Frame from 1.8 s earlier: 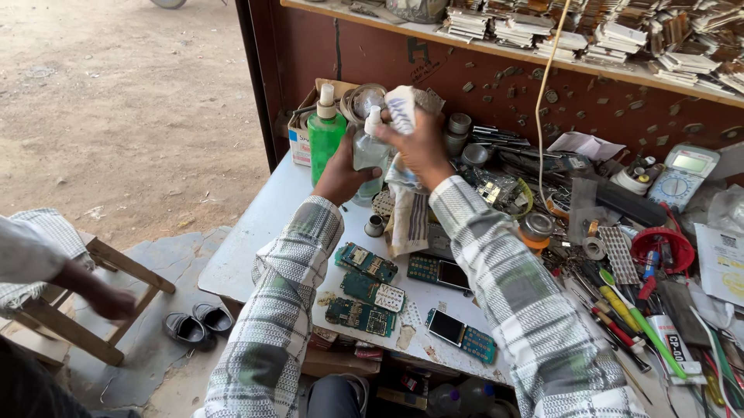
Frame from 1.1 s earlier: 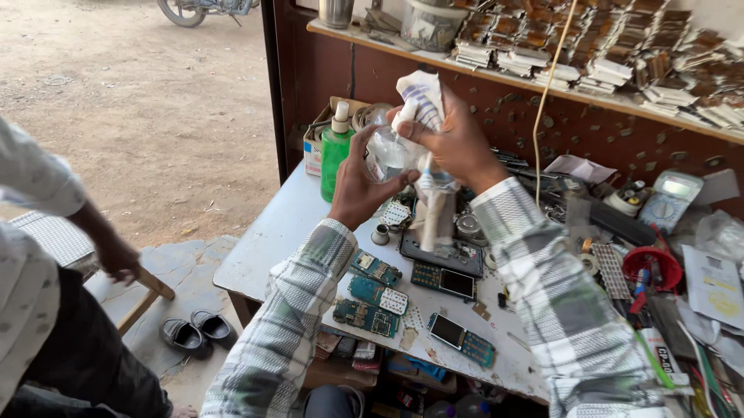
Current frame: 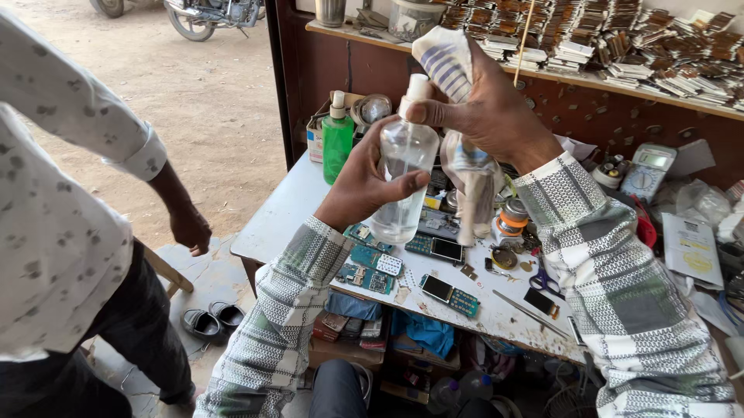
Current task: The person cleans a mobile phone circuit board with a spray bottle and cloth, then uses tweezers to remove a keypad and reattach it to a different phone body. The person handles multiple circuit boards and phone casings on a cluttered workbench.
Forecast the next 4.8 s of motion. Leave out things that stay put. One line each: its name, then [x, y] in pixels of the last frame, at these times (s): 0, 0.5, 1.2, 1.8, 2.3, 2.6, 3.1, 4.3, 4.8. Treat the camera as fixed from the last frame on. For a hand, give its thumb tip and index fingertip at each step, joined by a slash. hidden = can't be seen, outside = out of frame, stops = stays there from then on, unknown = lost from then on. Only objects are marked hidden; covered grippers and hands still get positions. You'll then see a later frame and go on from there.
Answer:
clear spray bottle: [403, 172] [405, 159] [408, 158] [405, 164] [408, 164] [405, 164] [406, 167] [292, 196] [297, 193]
striped white cloth: [463, 134] [461, 132] [463, 139] [462, 143] [458, 146] [457, 150] [451, 152] [353, 202] [333, 212]
left hand: [423, 181]/[410, 121] [427, 170]/[409, 110] [433, 172]/[411, 115] [428, 178]/[414, 125] [431, 181]/[413, 115] [428, 177]/[408, 120] [427, 179]/[414, 123] [296, 200]/[299, 151] [283, 134]/[281, 131]
right hand: [414, 117]/[424, 41] [424, 105]/[414, 61] [424, 109]/[408, 64] [415, 122]/[410, 68] [409, 132]/[418, 64] [423, 111]/[422, 66] [416, 113]/[413, 74] [328, 141]/[322, 141] [310, 161]/[303, 152]

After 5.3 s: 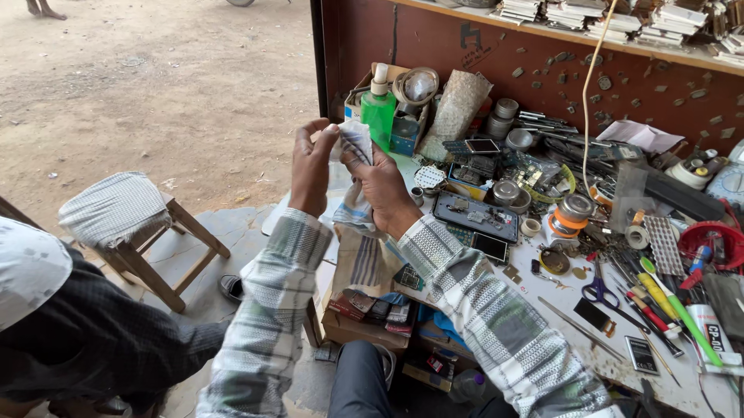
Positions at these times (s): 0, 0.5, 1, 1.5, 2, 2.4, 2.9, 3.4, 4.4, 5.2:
clear spray bottle: [338, 182] [336, 181] [340, 173] [333, 171] [332, 172] [331, 171] [324, 174] [331, 184] [341, 175] [342, 173]
left hand: [332, 126]/[329, 120] [330, 125]/[326, 121] [334, 120]/[330, 118] [327, 119]/[325, 119] [325, 123]/[325, 126] [325, 119]/[326, 124] [314, 106]/[311, 102] [399, 113]/[378, 47] [335, 116]/[318, 100] [340, 122]/[324, 107]

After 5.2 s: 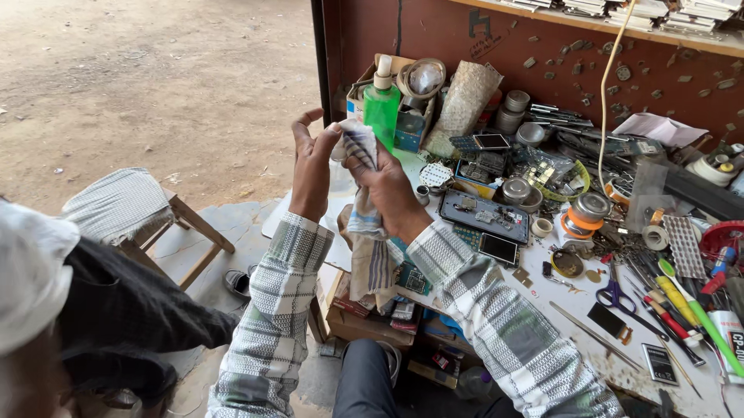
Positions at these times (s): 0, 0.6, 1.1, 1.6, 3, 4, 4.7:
striped white cloth: [367, 216] [411, 223] outside [551, 356] [562, 344] [564, 368] [554, 373]
phone circuit board with screen: hidden [513, 346] [513, 346] [526, 338] [511, 325] stops
left hand: [336, 129]/[320, 112] [300, 105]/[323, 105] outside/[406, 303] [494, 337]/[528, 279] [490, 353]/[504, 276] [491, 355]/[501, 282] [492, 354]/[501, 283]
right hand: [350, 158]/[347, 134] [409, 157]/[397, 138] outside/[579, 392] [584, 398]/[560, 366] [582, 377]/[553, 349] [590, 407]/[560, 373] [575, 400]/[558, 374]

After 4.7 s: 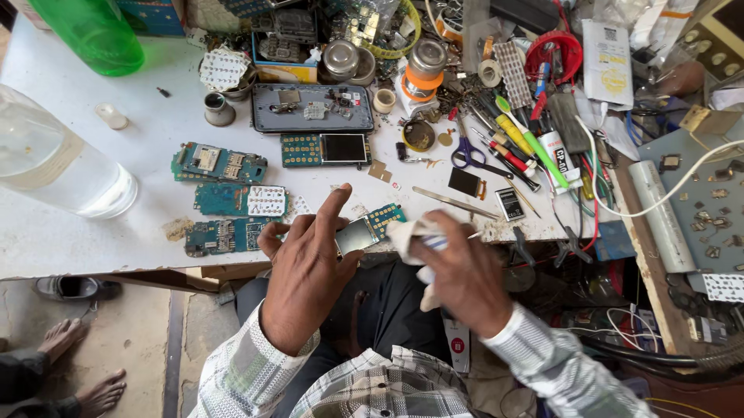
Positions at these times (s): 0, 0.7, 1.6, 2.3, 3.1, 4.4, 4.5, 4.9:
striped white cloth: [416, 244] [425, 236] [419, 232] [411, 218] [414, 232] [395, 227] [391, 227] [408, 242]
phone circuit board with screen: [369, 229] [370, 230] [366, 230] [359, 231] [362, 233] [358, 238] [356, 239] [362, 234]
right hand: [437, 257]/[419, 244] [436, 250]/[418, 244] [438, 248]/[415, 225] [432, 248]/[404, 223] [431, 247]/[404, 231] [424, 251]/[395, 230] [420, 252]/[393, 231] [433, 257]/[412, 244]

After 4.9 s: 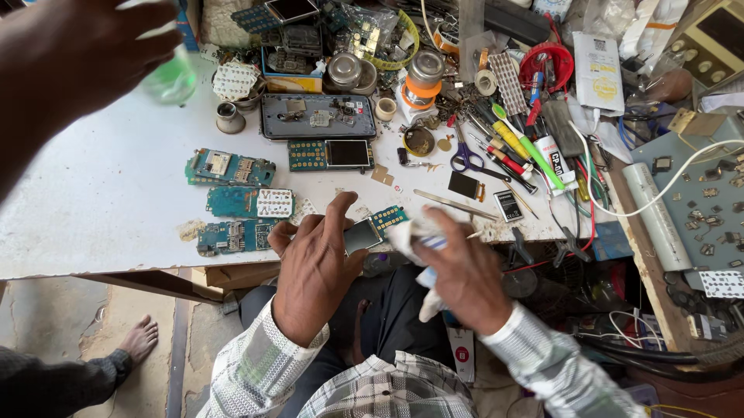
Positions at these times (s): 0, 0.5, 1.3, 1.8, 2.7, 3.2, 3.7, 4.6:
striped white cloth: [415, 242] [406, 249] [403, 235] [404, 237] [401, 238] [413, 229] [400, 219] [395, 240]
right hand: [439, 255]/[419, 242] [428, 254]/[414, 244] [434, 244]/[410, 239] [430, 255]/[399, 236] [425, 254]/[400, 239] [435, 249]/[414, 226] [426, 242]/[400, 219] [421, 250]/[401, 231]

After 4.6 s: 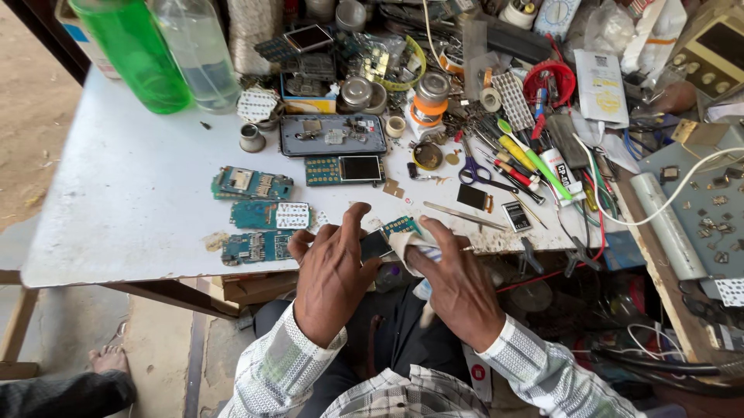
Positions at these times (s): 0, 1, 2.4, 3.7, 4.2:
striped white cloth: [412, 250] [449, 243] [415, 242] [416, 222] [428, 236]
right hand: [437, 260]/[418, 241] [467, 263]/[447, 243] [448, 257]/[419, 241] [444, 253]/[418, 225] [451, 263]/[423, 236]

